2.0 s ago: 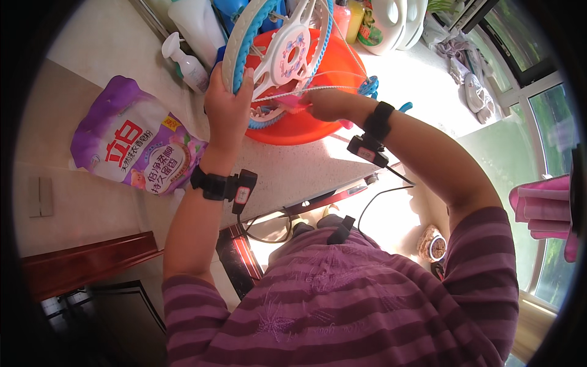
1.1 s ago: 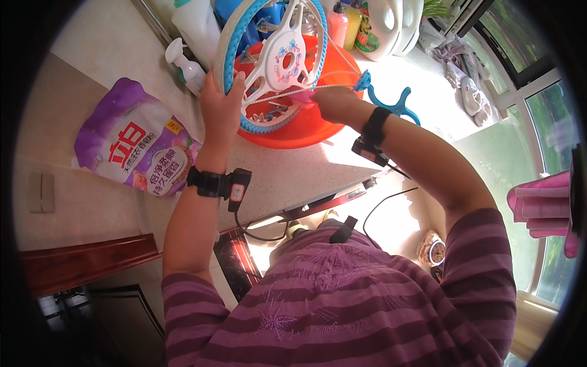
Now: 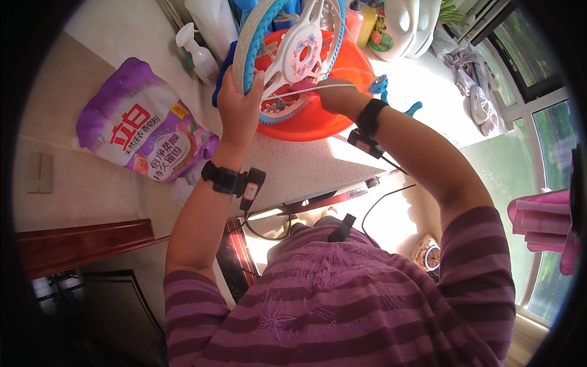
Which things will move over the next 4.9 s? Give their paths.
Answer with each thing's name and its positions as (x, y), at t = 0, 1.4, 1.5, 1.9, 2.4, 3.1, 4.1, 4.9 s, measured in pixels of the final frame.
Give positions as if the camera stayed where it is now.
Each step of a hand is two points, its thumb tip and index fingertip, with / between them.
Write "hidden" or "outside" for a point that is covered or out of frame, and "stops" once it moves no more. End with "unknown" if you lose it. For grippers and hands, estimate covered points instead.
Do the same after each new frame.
pink scrub brush: (308, 88) (308, 89) (317, 79) (312, 84) (296, 99) (321, 73) (309, 90) (311, 91)
left hand: (262, 75)/(250, 65) (257, 46)/(248, 43) (258, 44)/(249, 43) (256, 43)/(248, 42) (254, 43)/(246, 42) (235, 76)/(229, 72) (253, 51)/(233, 37) (250, 52)/(233, 39)
right hand: (320, 97)/(315, 96) (320, 105)/(317, 104) (328, 95)/(325, 94) (322, 102)/(313, 100) (311, 112)/(311, 111) (336, 91)/(333, 89) (324, 108)/(317, 108) (326, 103)/(311, 101)

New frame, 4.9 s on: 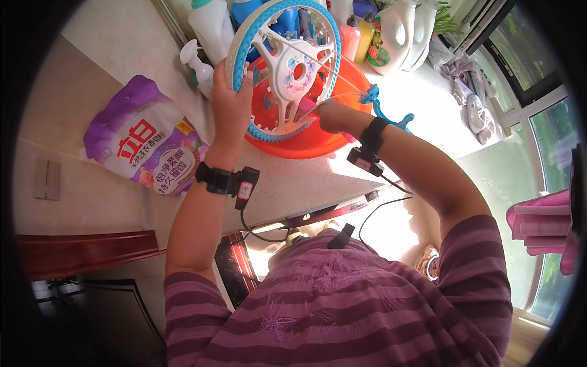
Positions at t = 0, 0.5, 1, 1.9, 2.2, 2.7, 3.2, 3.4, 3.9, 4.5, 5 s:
pink scrub brush: (310, 107) (312, 107) (310, 109) (315, 107) (312, 109) (319, 95) (319, 102) (317, 95) (316, 97) (325, 97) (334, 121)
left hand: (250, 72)/(234, 59) (252, 74)/(235, 59) (253, 74)/(236, 59) (254, 81)/(233, 67) (256, 84)/(235, 70) (252, 97)/(233, 88) (248, 87)/(228, 73) (251, 90)/(243, 79) (250, 96)/(235, 85) (255, 99)/(218, 77) (247, 78)/(233, 61)
right hand: (325, 119)/(310, 117) (327, 123)/(320, 121) (326, 123)/(319, 122) (333, 121)/(321, 113) (329, 128)/(312, 123) (331, 117)/(327, 114) (338, 120)/(327, 115) (329, 110)/(325, 109) (326, 113)/(327, 113) (335, 109)/(338, 113) (354, 133)/(344, 130)

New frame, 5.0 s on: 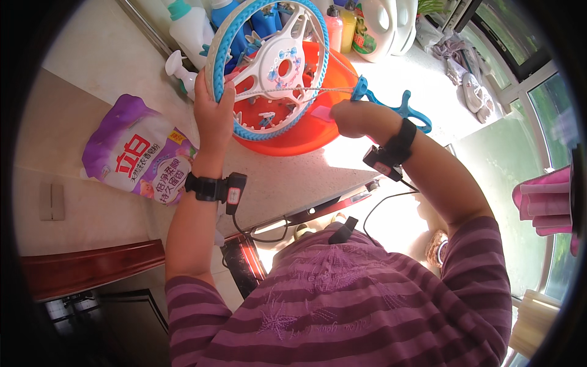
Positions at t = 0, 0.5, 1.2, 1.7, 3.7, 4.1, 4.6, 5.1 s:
round blue and white clip hanger: (279, 67) (282, 69) (284, 67) (279, 65) (297, 69) (301, 73) stops
pink scrub brush: (325, 114) (288, 128) (294, 101) (311, 88) (302, 110) stops
left hand: (230, 82)/(215, 66) (238, 90)/(217, 74) (251, 121)/(229, 105) (231, 88)/(220, 82) (250, 124)/(247, 108) (280, 130)/(268, 115) (278, 118)/(279, 116) (288, 118)/(283, 115)
right hand: (347, 124)/(337, 122) (308, 137)/(290, 131) (307, 118)/(300, 115) (324, 109)/(313, 103) (275, 135)/(273, 127) (286, 124)/(287, 104) (296, 116)/(304, 102) (297, 124)/(309, 108)

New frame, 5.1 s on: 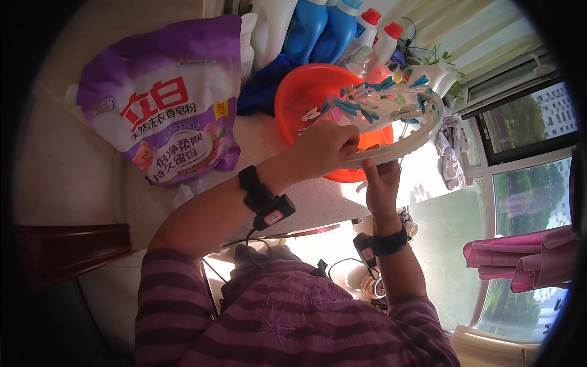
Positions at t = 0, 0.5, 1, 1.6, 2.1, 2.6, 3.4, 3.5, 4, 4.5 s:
round blue and white clip hanger: (385, 121) (379, 126) (381, 125) (381, 126) (382, 125) (375, 114) (368, 116) (366, 114) (355, 108) (357, 111)
left hand: (355, 150)/(350, 144) (354, 147)/(347, 147) (343, 134)/(344, 134) (339, 134)/(341, 132) (347, 152)/(352, 148) (296, 99)/(308, 101) (353, 174)/(354, 179) (350, 165)/(352, 171) (331, 133)/(340, 138) (339, 144)/(337, 133)
right hand: (364, 159)/(370, 148) (355, 166)/(362, 154) (349, 173)/(357, 160) (353, 171)/(354, 160) (354, 173)/(357, 157) (323, 155)/(330, 141) (346, 154)/(336, 153) (347, 150)/(337, 147) (345, 161)/(345, 144) (361, 146)/(367, 132)

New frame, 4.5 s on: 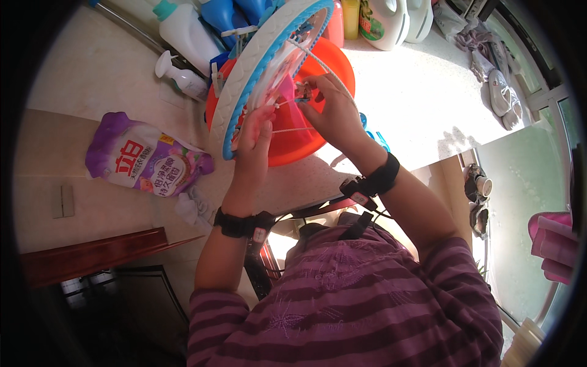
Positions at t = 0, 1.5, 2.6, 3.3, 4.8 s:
round blue and white clip hanger: (275, 73) (245, 58) (185, 36) (239, 56) (231, 52)
left hand: (266, 120)/(271, 106) (191, 118)/(192, 115) (120, 109)/(132, 103) (155, 94)/(170, 88) (166, 86)/(168, 87)
right hand: (300, 109)/(303, 88) (328, 158)/(327, 151) (295, 96)/(299, 78) (314, 97)/(313, 82) (306, 106)/(307, 87)

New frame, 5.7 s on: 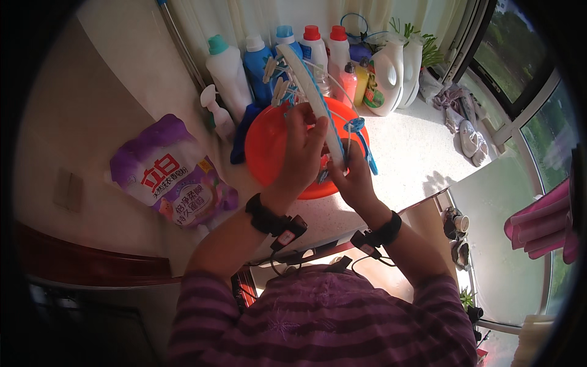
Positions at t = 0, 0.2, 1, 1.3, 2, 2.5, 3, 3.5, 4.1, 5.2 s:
round blue and white clip hanger: (312, 106) (332, 102) (335, 110) (337, 109) (335, 102) (336, 101) (335, 108) (337, 117) (333, 110) (320, 117)
left hand: (320, 119)/(314, 105) (290, 116)/(290, 102) (266, 143)/(257, 130) (267, 144)/(257, 130) (266, 143)/(252, 129) (266, 143)/(252, 129) (265, 143)/(252, 128) (266, 142)/(252, 128) (264, 145)/(250, 128) (273, 165)/(274, 152)
right hand: (327, 163)/(334, 142) (374, 125)/(368, 121) (401, 113)/(388, 113) (403, 112)/(391, 112) (407, 108)/(393, 109) (408, 105)/(395, 107) (406, 104)/(393, 106) (405, 107)/(393, 109) (405, 103)/(392, 106) (405, 98)/(376, 108)

